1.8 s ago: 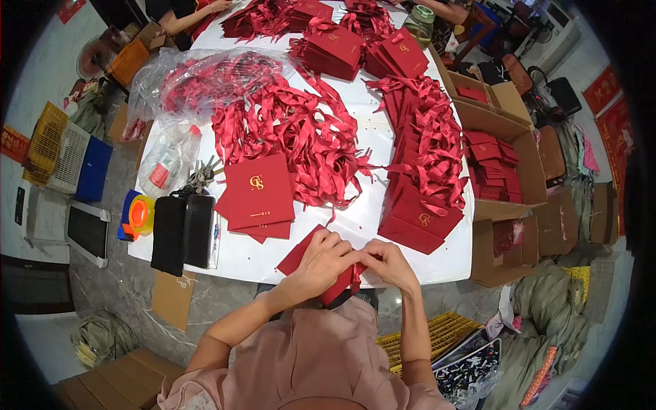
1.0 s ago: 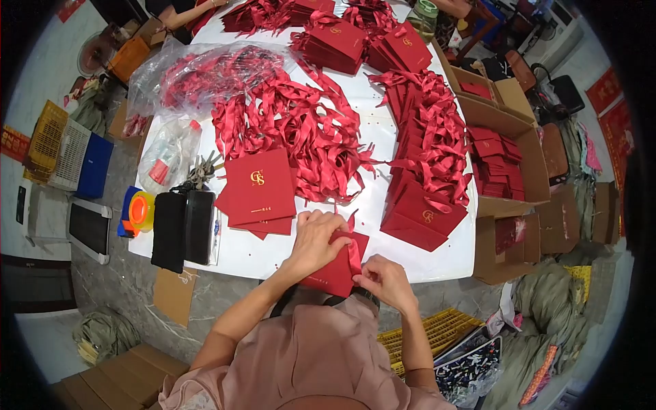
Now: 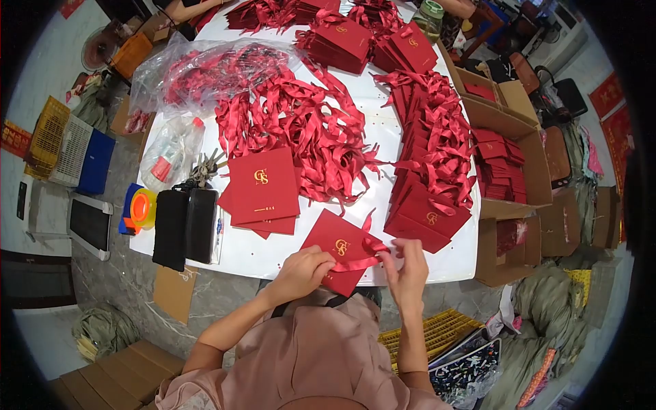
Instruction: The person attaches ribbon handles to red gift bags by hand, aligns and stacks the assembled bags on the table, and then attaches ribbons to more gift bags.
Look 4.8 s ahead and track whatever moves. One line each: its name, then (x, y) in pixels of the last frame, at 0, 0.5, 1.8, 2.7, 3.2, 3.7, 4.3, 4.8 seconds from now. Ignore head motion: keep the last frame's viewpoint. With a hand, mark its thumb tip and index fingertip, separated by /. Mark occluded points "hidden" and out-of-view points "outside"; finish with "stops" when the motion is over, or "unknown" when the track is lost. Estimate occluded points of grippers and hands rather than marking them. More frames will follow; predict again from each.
red gift bag with gold logo: (338, 253) (338, 253) (348, 266) (347, 275) (345, 272) (336, 278) (336, 274) (339, 254)
red satin ribbon: (359, 263) (367, 250) (370, 246) (352, 267) (356, 271) (352, 262) (355, 256) (352, 251)
left hand: (330, 264)/(327, 264) (334, 260)/(338, 247) (329, 242)/(330, 237) (342, 256)/(344, 250) (344, 259)/(348, 255) (331, 246)/(327, 242) (346, 228)/(343, 223) (333, 232)/(324, 207)
right hand: (384, 251)/(394, 248) (347, 265)/(349, 258) (339, 249)/(346, 249) (354, 240)/(357, 241) (349, 245)/(351, 249) (372, 217)/(374, 219) (360, 225)/(362, 226) (371, 218)/(373, 220)

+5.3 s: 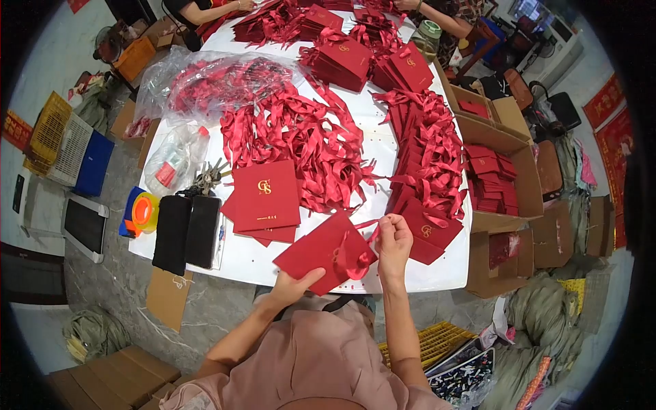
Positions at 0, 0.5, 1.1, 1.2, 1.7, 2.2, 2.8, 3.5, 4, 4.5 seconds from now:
red gift bag with gold logo: (324, 254) (271, 262) (329, 269) (333, 267) (336, 270) (338, 272) (336, 273) (337, 275) (329, 271) (334, 271)
red satin ribbon: (357, 264) (295, 239) hidden hidden hidden hidden hidden hidden hidden hidden
red satin ribbon: hidden (351, 210) (377, 228) (384, 239) (367, 259) (375, 269) (354, 261) (358, 266) (356, 252) (365, 251)
left hand: (321, 271)/(316, 248) (267, 273)/(260, 256) (340, 301)/(342, 265) (342, 307)/(348, 271) (341, 259)/(346, 237) (341, 258)/(347, 241) (340, 258)/(346, 249) (343, 261)/(348, 255) (347, 266)/(352, 261) (348, 264)/(348, 261)
right hand: (384, 216)/(383, 222) (357, 218)/(356, 210) (397, 245)/(401, 240) (421, 254)/(424, 250) (388, 274)/(389, 270) (364, 260)/(366, 256) (352, 260)/(358, 261) (361, 252)/(365, 251) (356, 259)/(353, 256) (391, 227)/(389, 230)

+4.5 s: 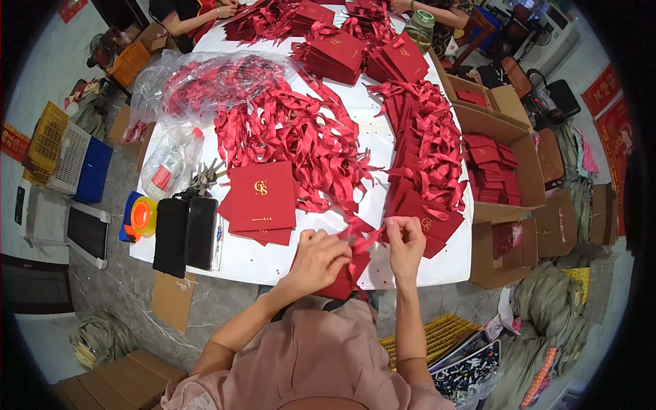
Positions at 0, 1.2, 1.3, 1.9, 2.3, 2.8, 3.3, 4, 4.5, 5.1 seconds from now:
red gift bag with gold logo: (332, 269) (330, 262) (330, 262) (325, 268) (325, 271) (337, 271) (339, 273) (337, 278) (333, 283) (336, 277)
red satin ribbon: (364, 247) (352, 252) (341, 260) (368, 250) (364, 252) (363, 257) (365, 254) (352, 279) (349, 281) (353, 271)
left hand: (346, 261)/(346, 258) (330, 266)/(325, 262) (331, 266)/(328, 260) (316, 247)/(316, 234) (318, 249)/(321, 242) (318, 249)/(320, 244) (318, 250)/(319, 246) (332, 265)/(332, 260) (326, 263)/(329, 258) (345, 239)/(337, 229)
right hand: (389, 221)/(387, 224) (349, 268)/(366, 249) (333, 278)/(340, 256) (334, 251)/(339, 247) (330, 257)/(337, 254) (328, 257)/(335, 258) (326, 258)/(333, 257) (337, 254)/(337, 252) (347, 231)/(348, 230) (359, 232)/(369, 236)

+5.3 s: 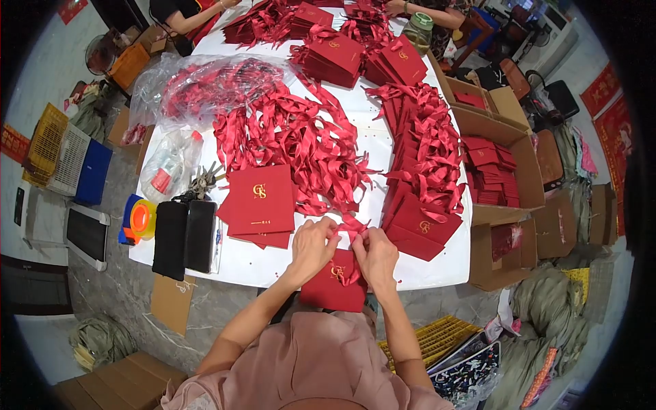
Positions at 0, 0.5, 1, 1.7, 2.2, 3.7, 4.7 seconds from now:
red gift bag with gold logo: (334, 280) (333, 282) (335, 281) (340, 286) (413, 237) (421, 229) (421, 229)
red gift bag with gold logo: (260, 200) (260, 200) (260, 200) (260, 200) (260, 200) (270, 211) (319, 264)
red satin ribbon: (352, 275) (346, 278) (348, 282) (368, 247) (419, 199) hidden hidden
red satin ribbon: hidden hidden hidden hidden (354, 213) (358, 222) (358, 247)
left hand: (339, 236)/(333, 229) (342, 243)/(342, 237) (346, 249)/(345, 236) (333, 287)/(331, 258) (398, 248)/(390, 214) (281, 202)/(266, 176) (363, 256)/(364, 248)
right hand: (357, 237)/(366, 240) (347, 249)/(352, 246) (351, 241)/(353, 236) (401, 224)/(399, 222) (427, 251)/(444, 236) (370, 241)/(374, 228) (377, 252)/(378, 246)

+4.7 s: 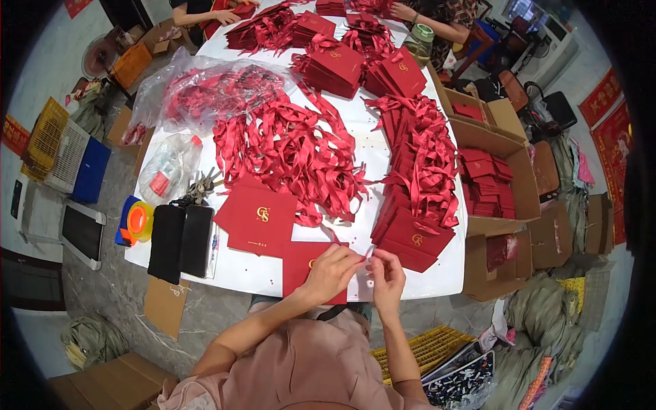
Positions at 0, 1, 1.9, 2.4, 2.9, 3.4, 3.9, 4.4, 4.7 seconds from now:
red gift bag with gold logo: (315, 273) (328, 278) (321, 280) (321, 286) (318, 286) (314, 283) (324, 286) (330, 279) (323, 275)
red satin ribbon: (354, 256) (356, 274) (348, 271) (344, 271) (342, 269) (348, 289) (356, 265) (352, 279) (350, 274)
left hand: (358, 265)/(359, 258) (334, 268)/(332, 251) (336, 268)/(342, 262) (332, 273)/(341, 265) (333, 271)/(334, 261) (338, 284)/(345, 282) (336, 281)/(336, 278) (340, 261)/(339, 253) (351, 287)/(350, 270)
right hand: (373, 261)/(374, 256) (346, 267)/(351, 266) (346, 270)/(353, 269) (344, 271)/(352, 271) (344, 270)/(346, 265) (348, 279)/(344, 276) (380, 248)/(373, 243) (358, 292)/(362, 296) (353, 261)/(353, 266)

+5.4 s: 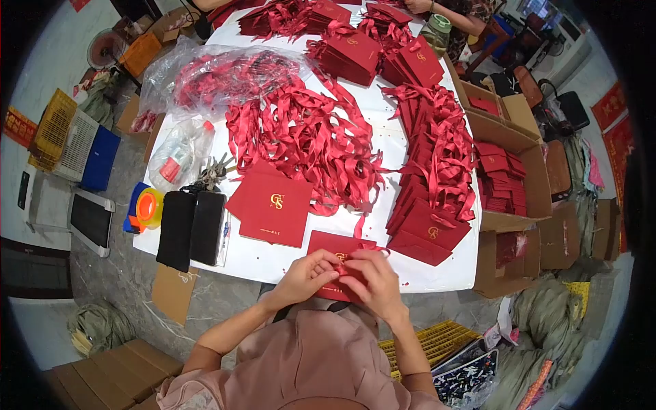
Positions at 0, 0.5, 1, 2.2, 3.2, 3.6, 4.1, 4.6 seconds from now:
red gift bag with gold logo: (338, 266) (335, 267) (338, 271) (341, 278) (328, 282) (329, 282) (330, 282) (341, 259)
red satin ribbon: (364, 252) (365, 250) (362, 246) (339, 271) (335, 271) (336, 272) (335, 271) (354, 260)
left hand: (335, 273)/(338, 266) (321, 243)/(320, 232) (323, 250)/(326, 241) (333, 259)/(330, 251) (327, 242)/(323, 235) (338, 233)/(335, 226) (338, 238)/(343, 231) (326, 269)/(324, 237)
right hand: (345, 277)/(351, 264) (341, 263)/(345, 259) (336, 254)/(343, 254) (350, 252)/(354, 246) (350, 229)/(362, 231) (350, 231)/(352, 232) (348, 233)/(346, 235) (385, 215)/(384, 222)

